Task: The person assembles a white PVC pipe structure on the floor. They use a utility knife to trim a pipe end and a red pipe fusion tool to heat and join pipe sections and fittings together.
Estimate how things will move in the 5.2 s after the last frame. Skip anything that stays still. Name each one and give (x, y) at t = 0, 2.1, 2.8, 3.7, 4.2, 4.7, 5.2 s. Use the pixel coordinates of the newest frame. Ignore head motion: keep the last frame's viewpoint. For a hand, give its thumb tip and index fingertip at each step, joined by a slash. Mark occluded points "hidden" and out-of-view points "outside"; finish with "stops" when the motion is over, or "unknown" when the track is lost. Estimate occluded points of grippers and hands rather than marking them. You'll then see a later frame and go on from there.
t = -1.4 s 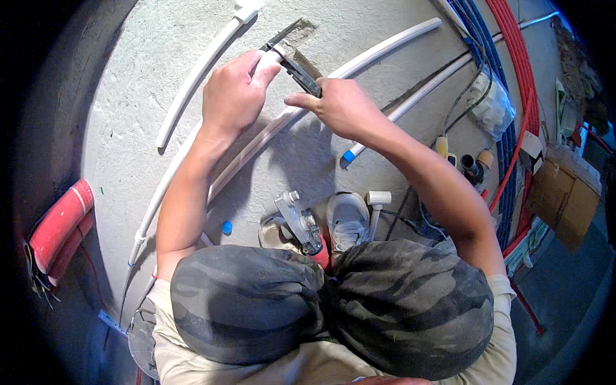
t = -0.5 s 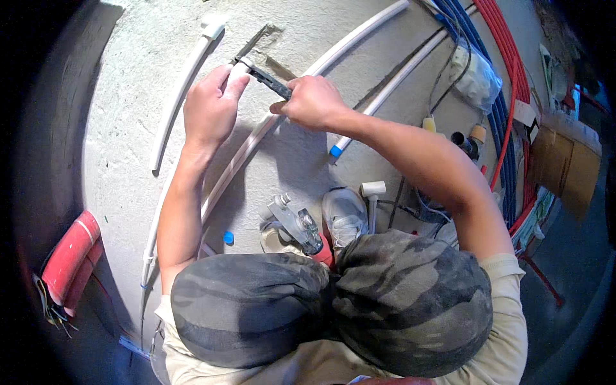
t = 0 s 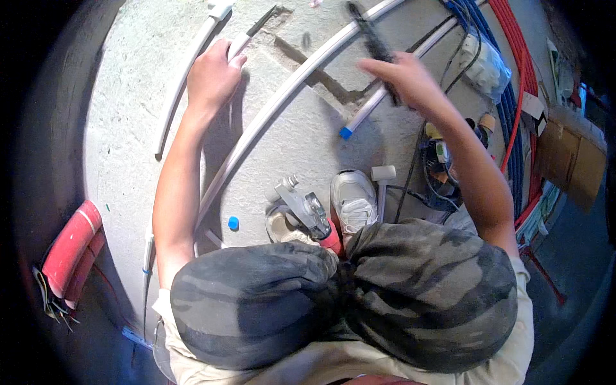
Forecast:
long white pipe with blue band: (234, 50) (159, 175) stops
short white pipe with elbow fitting: (183, 72) (159, 105) (184, 125) (176, 121) stops
short white pipe with tee fitting: (382, 197) (359, 82) (363, 78) (365, 155) (515, 190) (373, 99) (428, 125)
red pipe fusion tool: (317, 221) (317, 221) (317, 221) (332, 200) (339, 189) (344, 183) (346, 187)
left hand: (242, 55)/(232, 49) (137, 137)/(136, 129) (129, 128)/(129, 100) (352, 218)/(355, 221) (355, 199)/(367, 203) (361, 217)/(367, 204) (270, 277)/(284, 256)
right hand: (363, 67)/(374, 79) (278, 57)/(269, 52) (260, 41)/(248, 23) (289, 100)/(273, 75) (469, 155)/(460, 99) (368, 197)/(375, 175) (385, 195)/(381, 183)

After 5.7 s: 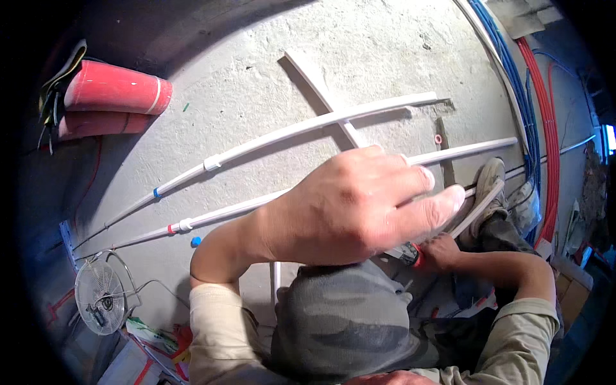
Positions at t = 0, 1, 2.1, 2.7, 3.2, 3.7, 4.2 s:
short white pipe with tee fitting: (472, 217) (525, 161) (564, 185) (479, 124) (501, 141) (487, 149) (476, 143)
red pipe fusion tool: (408, 253) (454, 95) (416, 20) (450, 111) (422, 137) (460, 155) (457, 146)
left hand: (397, 208)/(437, 193) (465, 185)/(474, 157) (413, 120)/(412, 77) (461, 169)/(446, 155) (448, 167)/(440, 166) (483, 192)/(467, 185) (484, 178)/(468, 169)
right hand: (419, 268)/(425, 252) (456, 133)/(458, 127) (525, 134)/(523, 114) (485, 76)/(474, 72) (470, 160)/(469, 146) (474, 95)/(468, 104) (467, 94)/(460, 103)

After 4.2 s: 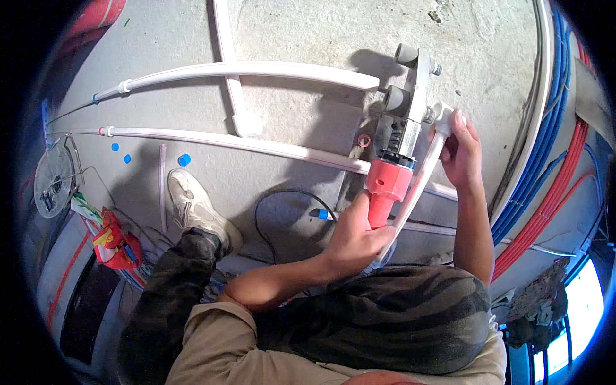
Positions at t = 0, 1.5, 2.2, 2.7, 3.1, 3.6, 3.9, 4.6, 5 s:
long white pipe with blue band: (212, 69) (212, 69) (212, 69) (228, 73) (228, 75) (225, 87) (220, 97) (216, 114) (209, 123)
short white pipe with tee fitting: (422, 178) (410, 172) (407, 168) (405, 168) (405, 168) (409, 185) (409, 186) (402, 203) (402, 205)
red pipe fusion tool: (394, 164) (380, 153) (379, 148) (379, 148) (380, 152) (376, 173) (372, 182) (373, 199) (373, 206)
left hand: (390, 227)/(383, 200) (375, 208)/(372, 186) (334, 177)/(325, 153) (341, 95)/(325, 81) (340, 100)/(322, 84) (331, 117)/(313, 97) (328, 137)/(314, 111) (326, 152)/(314, 124) (322, 161)/(308, 139)
right hand: (458, 113)/(442, 117) (429, 109)/(420, 112) (419, 115)/(416, 114) (420, 112)/(413, 110) (417, 117)/(414, 113) (412, 146)/(419, 144) (413, 168)/(419, 154) (410, 191)/(417, 173) (407, 197)/(414, 177)

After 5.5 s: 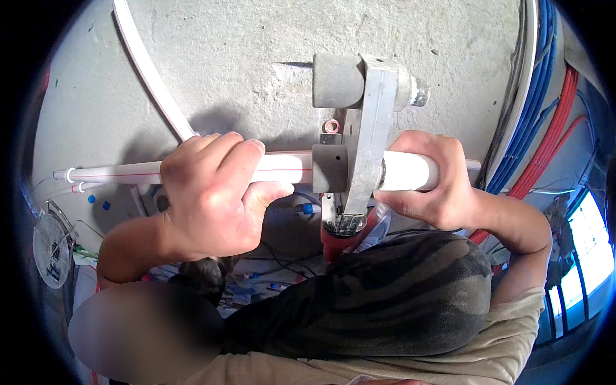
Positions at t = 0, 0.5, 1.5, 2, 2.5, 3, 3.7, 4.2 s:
long white pipe with blue band: (154, 173) (156, 175) (161, 170) (148, 176) (160, 175) (158, 159) (154, 123) (156, 113)
short white pipe with tee fitting: (381, 212) (374, 216) (373, 214) (383, 214) (386, 211) (382, 193) (385, 158) (375, 151)
red pipe fusion tool: (347, 210) (345, 212) (343, 211) (347, 217) (344, 211) (343, 199) (346, 154) (342, 146)
left hand: (278, 186)/(253, 167) (276, 189)/(250, 177) (281, 187)/(256, 173) (277, 190)/(244, 179) (282, 192)/(261, 170) (284, 164)/(255, 147) (298, 108)/(269, 103) (301, 97)/(265, 89)
right hand: (381, 195)/(389, 174) (374, 205)/(381, 170) (380, 201)/(383, 174) (462, 146)/(400, 152) (449, 146)/(405, 142) (431, 101)/(389, 136) (419, 60)/(388, 85) (393, 76)/(382, 77)

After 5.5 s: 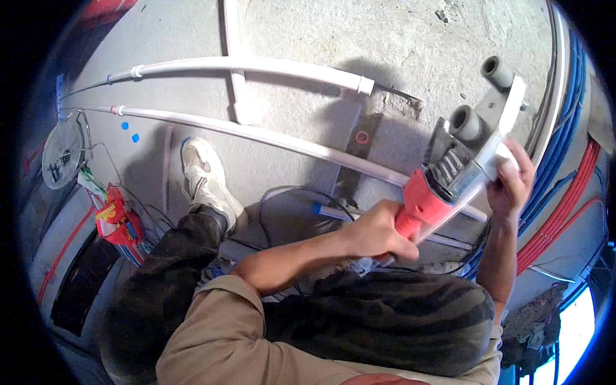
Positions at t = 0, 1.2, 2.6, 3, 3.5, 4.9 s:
long white pipe with blue band: (226, 64) (226, 64) (248, 74) (249, 77) (251, 78) (228, 71)
short white pipe with tee fitting: (467, 197) (398, 173) (370, 160) (370, 153) (367, 153) (359, 167)
red pipe fusion tool: (441, 183) (183, 12) (170, 25) stops
left hand: (412, 250)/(409, 242) (187, 46)/(193, 42) (345, 107)/(325, 92) (345, 107)/(327, 93) (345, 110)/(326, 94) (319, 102)/(296, 83)
right hand: (508, 164)/(493, 142) (422, 108)/(421, 111) (400, 107)/(392, 105) (396, 108)/(393, 104) (395, 106)/(392, 103) (367, 132)/(380, 118)

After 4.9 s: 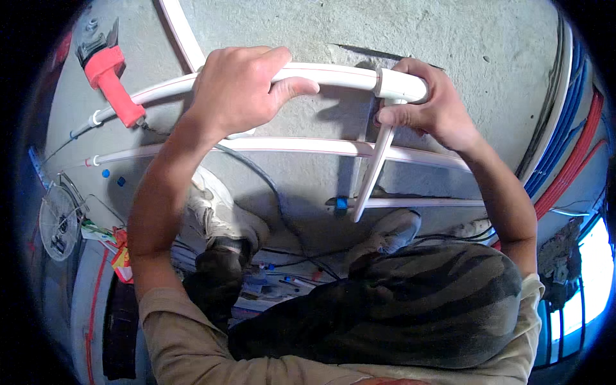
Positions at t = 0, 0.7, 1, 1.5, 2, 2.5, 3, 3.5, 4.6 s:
long white pipe with blue band: (186, 84) (191, 83) (188, 85) (181, 84) (184, 90) (189, 88) (348, 54) (353, 47) (173, 77)
short white pipe with tee fitting: (378, 156) (380, 156) (383, 150) (388, 146) (390, 153) (388, 152) (395, 152) (393, 153) (389, 144)
left hand: (312, 90)/(275, 72) (316, 89)/(287, 78) (308, 90)/(276, 77) (312, 88)/(271, 77) (321, 99)/(277, 82) (322, 94)/(287, 80) (322, 76)/(284, 76) (322, 75)/(286, 69) (306, 72)/(271, 63)
right hand: (381, 115)/(388, 91) (386, 109)/(390, 90) (381, 106)/(388, 88) (391, 49)/(370, 78) (417, 55)/(386, 87) (423, 54)/(390, 79) (443, 40)/(402, 59) (445, 22)/(395, 48) (401, 93)/(398, 64)

